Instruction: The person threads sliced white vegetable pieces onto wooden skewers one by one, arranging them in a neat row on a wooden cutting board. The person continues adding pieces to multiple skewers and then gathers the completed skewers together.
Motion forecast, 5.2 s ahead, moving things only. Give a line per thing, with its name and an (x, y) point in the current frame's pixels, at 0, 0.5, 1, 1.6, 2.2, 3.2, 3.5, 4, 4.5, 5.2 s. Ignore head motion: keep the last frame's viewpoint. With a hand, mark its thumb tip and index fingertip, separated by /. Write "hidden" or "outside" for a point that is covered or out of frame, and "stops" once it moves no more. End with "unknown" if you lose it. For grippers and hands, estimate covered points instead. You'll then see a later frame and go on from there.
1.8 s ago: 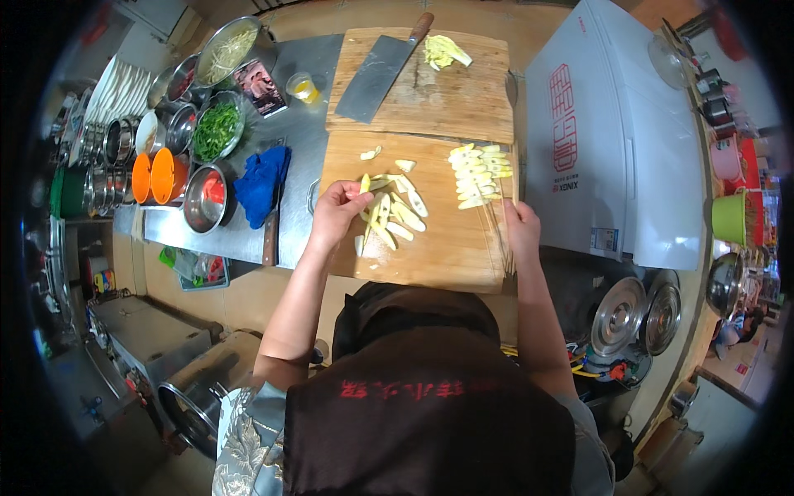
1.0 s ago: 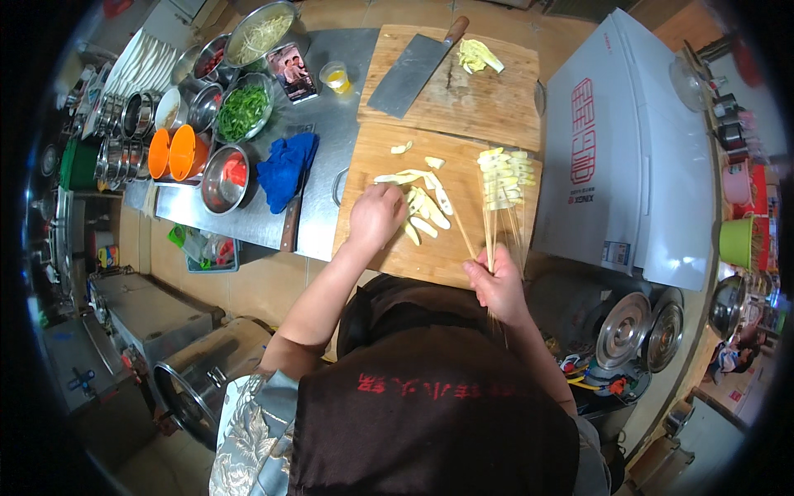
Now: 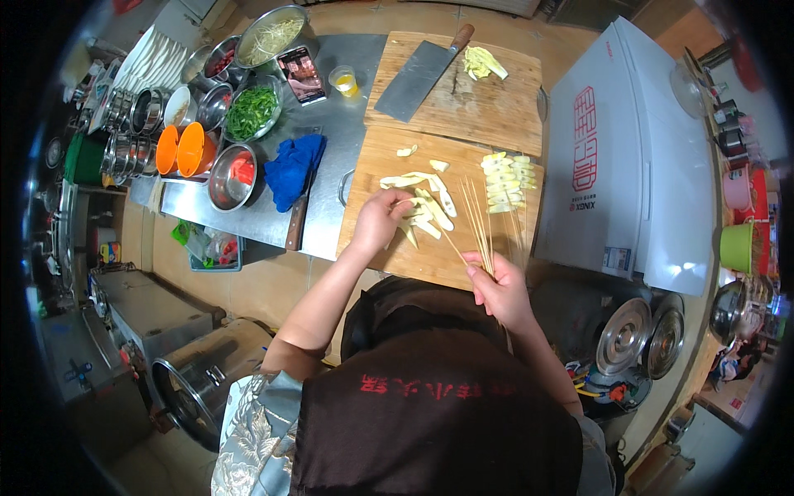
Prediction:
bundle of wooden skewers: (485, 252) (486, 254) (482, 250) (495, 260) (493, 255) (501, 247) (498, 251) (500, 253) (502, 248) (496, 251)
wooden skewer: (457, 249) (451, 248) (451, 246) (466, 254) (458, 250) (472, 242) (471, 244) (466, 241) (466, 239) (459, 240)
white vegetable slice: (411, 202) (414, 200) (454, 239) (463, 249) (458, 250) (471, 237) (470, 242) (465, 239) (466, 239) (459, 240)
white vegetable slice: hidden hidden hidden (427, 195) (419, 202) (466, 226) (465, 232) (459, 228) (462, 229) (454, 229)
white vegetable slice: hidden hidden hidden hidden hidden (399, 176) (396, 176) (422, 198) (434, 192) (434, 200)
left hand: (411, 204)/(409, 198) (405, 197)/(414, 199) (444, 240)/(449, 242) (425, 203)/(427, 198) (416, 200)/(426, 197) (410, 183)/(408, 175) (407, 187)/(404, 179) (421, 185)/(431, 183) (427, 189)/(435, 190) (427, 197)/(433, 200)
right hand: (470, 269)/(464, 259) (470, 272)/(462, 262) (467, 269)/(460, 258) (480, 276)/(474, 263) (479, 277)/(469, 264) (482, 263)/(478, 252) (481, 267)/(477, 257) (483, 269)/(476, 255) (484, 266)/(478, 253) (476, 266)/(470, 253)

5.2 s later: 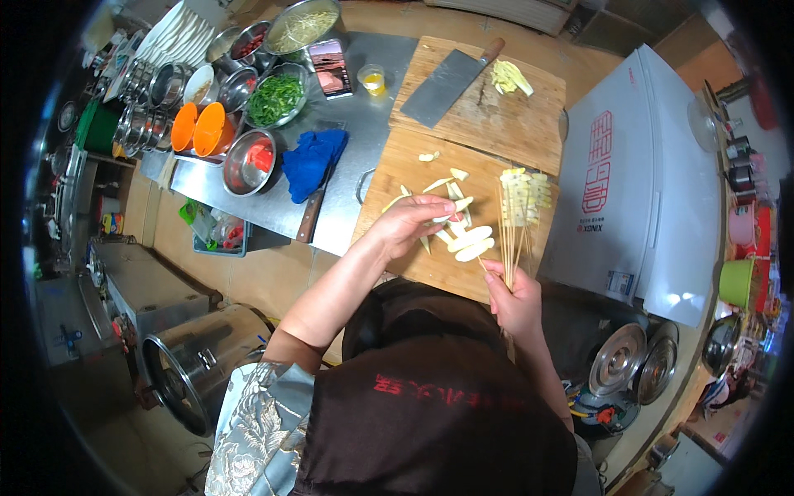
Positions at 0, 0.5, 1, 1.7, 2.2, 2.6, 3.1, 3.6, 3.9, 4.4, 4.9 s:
bundle of wooden skewers: (509, 264) (506, 260) (527, 259) (514, 262) (515, 265) (511, 259) (505, 257) (513, 259) (511, 262) (532, 253) (527, 261)
wooden skewer: (474, 249) (474, 245) (499, 245) (479, 247) (479, 252) (478, 246) (473, 237) (489, 245) (482, 251) (505, 238) (500, 248)
white vegetable slice: (474, 249) (473, 241) (498, 244) (477, 246) (479, 252) (476, 242) (471, 228) (488, 242) (482, 251) (505, 236) (500, 246)
white vegetable slice: (470, 238) (470, 231) (496, 233) (473, 235) (475, 241) (471, 231) (469, 217) (489, 231) (479, 240) (503, 225) (497, 236)
white vegetable slice: (454, 208) (466, 220) (492, 224) (468, 225) (471, 230) (468, 221) (463, 207) (479, 212) (475, 220) (499, 215) (493, 227)
white vegetable slice: hidden hidden (442, 181) (447, 199) (451, 207) (464, 211) (460, 199) (478, 203) (473, 211) (495, 208) (489, 220)
left hand: (448, 204)/(453, 208) (459, 218)/(464, 224) (439, 185)/(434, 182) (442, 194)/(450, 197) (446, 202)/(450, 204) (455, 211)/(462, 211) (461, 211)/(469, 209) (481, 226)/(489, 229) (462, 209)/(471, 212) (443, 200)/(445, 195) (415, 198)/(414, 191)
right hand: (488, 277)/(483, 263) (485, 268)/(480, 255) (508, 269)/(503, 261) (493, 276)/(487, 264) (495, 279)/(489, 269) (489, 268)/(485, 258) (484, 263)/(479, 250) (494, 268)/(490, 253) (493, 274)/(487, 261) (511, 262)/(507, 248) (510, 271)/(503, 257)

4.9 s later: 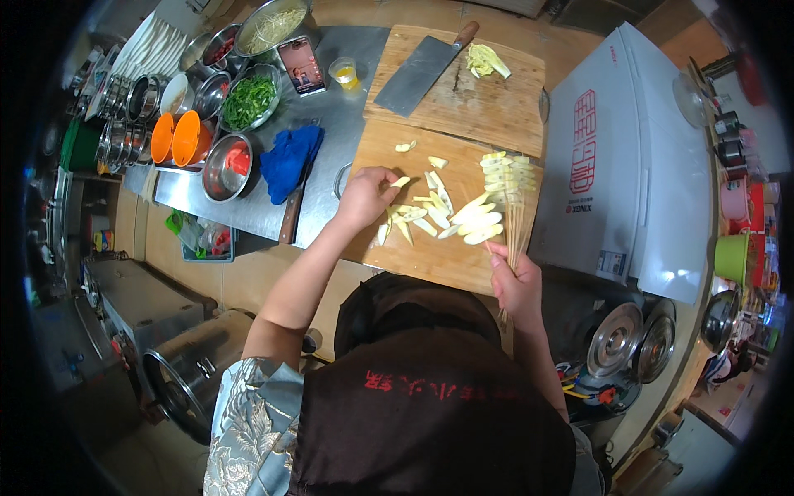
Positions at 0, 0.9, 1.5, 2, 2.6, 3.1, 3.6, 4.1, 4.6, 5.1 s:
bundle of wooden skewers: (512, 247) (499, 260) (526, 242) (523, 250) (499, 253) (501, 255) (494, 251) (537, 219) (540, 227) (504, 254)
wooden skewer: (483, 236) (463, 249) (498, 229) (493, 238) (466, 245) (468, 245) (462, 240) (522, 200) (516, 208) hidden
white vegetable slice: (483, 233) (463, 247) (498, 227) (494, 236) (466, 243) (467, 244) (460, 239) hidden hidden hidden
white vegetable slice: (479, 223) (458, 237) (494, 216) (489, 226) (461, 233) (462, 234) (456, 229) hidden hidden hidden
white vegetable slice: (474, 215) (451, 227) (489, 207) (485, 216) (455, 223) (456, 224) (451, 220) hidden hidden hidden
white vegetable slice: (470, 207) (445, 220) (485, 201) (482, 207) (449, 214) (451, 215) (446, 211) hidden hidden hidden
white vegetable slice: (399, 182) (434, 191) (485, 192) (480, 199) (445, 208) (448, 208) (444, 205) hidden hidden hidden
white vegetable slice: hidden hidden (419, 198) (417, 176) (427, 186) (438, 193) (440, 200) hidden hidden hidden
left hand: (394, 190)/(392, 183) (421, 195)/(427, 194) (410, 192)/(411, 184) (411, 185)/(410, 184) (418, 185)/(425, 188) (428, 190)/(437, 194) (433, 199)/(438, 205) (390, 175)/(396, 175) (415, 213)/(417, 207) (431, 216)/(434, 207)
right hand: (495, 259)/(487, 244) (479, 273)/(469, 258) (506, 251)/(501, 237) (505, 261)/(496, 247) (482, 264)/(473, 252) (483, 268)/(473, 255) (475, 261)/(466, 249) (530, 205)/(524, 203) (537, 225)/(527, 215) (494, 259)/(494, 257)

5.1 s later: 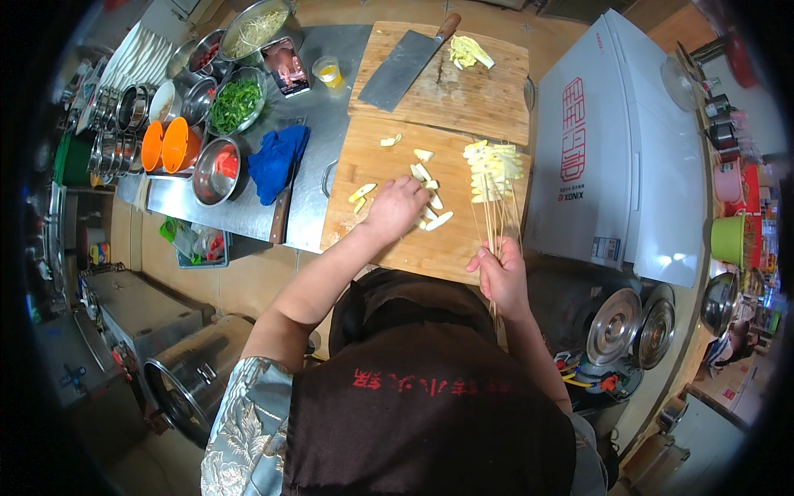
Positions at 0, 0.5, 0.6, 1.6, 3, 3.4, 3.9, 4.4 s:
bundle of wooden skewers: (494, 243) (476, 244) (477, 243) (469, 248) (479, 245) (480, 247) (473, 251) (507, 237)
wooden skewer: hidden hidden hidden hidden (458, 238) (458, 243) (453, 247) (486, 227)
white vegetable slice: (424, 198) (418, 188) (418, 187) (420, 207) (455, 234) (455, 239) (449, 243) (485, 223)
white vegetable slice: hidden hidden hidden hidden (420, 190) (419, 193) (430, 221) (477, 209)
left hand: (420, 209)/(422, 200) (412, 185)/(416, 185) (412, 185)/(416, 185) (415, 207)/(420, 206) (415, 185)/(424, 186) (414, 190)/(425, 190) (424, 216)/(428, 216) (429, 181)/(428, 177)
right hand: (484, 249)/(484, 246) (471, 262)/(463, 250) (471, 261)/(463, 249) (460, 268)/(454, 257) (472, 258)/(464, 249) (472, 263)/(463, 253) (465, 266)/(458, 258) (496, 247)/(489, 240)

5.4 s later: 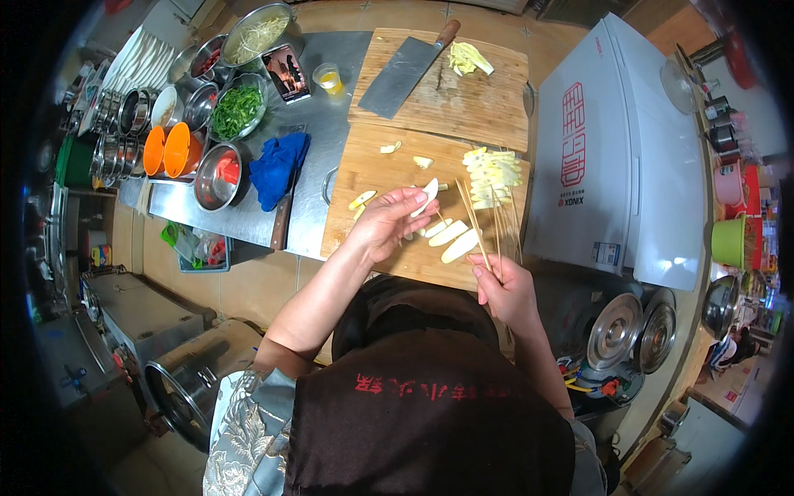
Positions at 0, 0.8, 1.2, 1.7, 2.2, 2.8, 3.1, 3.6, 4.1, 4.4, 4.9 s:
bundle of wooden skewers: (484, 252) (483, 249) (484, 247) (497, 249) (504, 249) (491, 254) (484, 250) (494, 249) (492, 250) (493, 245) (502, 241)
wooden skewer: (462, 248) (460, 239) (463, 239) (476, 245) (481, 243) (467, 247) (462, 243) (473, 237) (471, 246) (471, 240) (479, 233)
white vegetable slice: (460, 246) (458, 237) (462, 236) (475, 243) (481, 241) (466, 244) (460, 241) (471, 234) (469, 245) (469, 238) (477, 231)
white vegetable slice: (448, 233) (450, 227) (456, 222) (469, 232) (473, 230) (456, 236) (451, 233) (465, 223) (462, 235) (463, 228) (471, 219)
white vegetable slice: (424, 197) (446, 214) (448, 215) (469, 221) (468, 219) (448, 224) (448, 220) (460, 211) (455, 214) (459, 217) (468, 210)
small white vegetable slice: (440, 187) (440, 187) (440, 187) (440, 187) (439, 186) (435, 198) (438, 212) (442, 204) (438, 206) (441, 211) (458, 203)
left hand: (421, 196)/(429, 195) (439, 214)/(444, 214) (450, 226)/(458, 216) (465, 222)/(470, 217) (442, 192)/(437, 188) (429, 200)/(435, 200) (435, 210)/(440, 211) (463, 222)/(472, 226) (450, 206)/(459, 206) (430, 210)/(436, 208) (366, 219)/(354, 221)
right hand: (478, 268)/(470, 256) (472, 262)/(466, 253) (475, 261)/(469, 250) (487, 265)/(483, 263) (494, 264)/(488, 259) (482, 269)/(476, 263) (476, 263)/(469, 256) (484, 266)/(478, 259) (483, 267)/(475, 258) (484, 261)/(475, 251) (491, 252)/(480, 244)

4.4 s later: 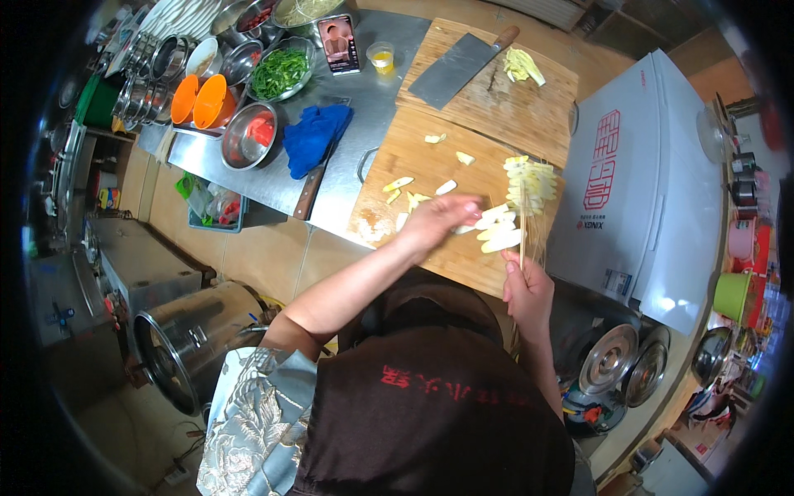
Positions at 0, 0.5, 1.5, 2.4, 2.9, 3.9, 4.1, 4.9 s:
bundle of wooden skewers: (522, 253) (532, 251) (519, 255) (490, 273) (485, 267) (557, 228) (553, 219) (516, 255)
wooden skewer: (502, 244) (513, 239) (498, 245) (468, 263) (465, 257) (542, 198) (540, 200) (542, 212)
white vegetable slice: (501, 242) (512, 237) (497, 242) (469, 260) (463, 256) (539, 182) stops
white vegetable slice: (496, 231) (507, 224) (490, 231) (459, 252) (454, 248) (531, 173) (527, 176) hidden
white vegetable slice: (495, 219) (505, 214) (483, 222) (454, 242) (449, 237) (525, 164) (521, 168) hidden
small white vegetable slice: (494, 211) (507, 206) (489, 213) (450, 235) (445, 229) (524, 157) (520, 163) hidden
white vegetable slice: (401, 222) (401, 222) (402, 221) (432, 202) (436, 198) (524, 152) (517, 159) hidden
left hand: (468, 207)/(472, 206) (398, 204)/(384, 204) (405, 226)/(394, 217) (421, 205)/(428, 203) (425, 201)/(431, 199) (419, 166)/(430, 168) (394, 165)/(399, 164) (432, 199)/(428, 193)
right hand: (512, 267)/(503, 256) (521, 260)/(510, 250) (508, 267)/(497, 256) (482, 283)/(473, 274) (477, 279)/(467, 269) (546, 230)/(541, 230) (552, 220)/(549, 222) (504, 269)/(506, 265)

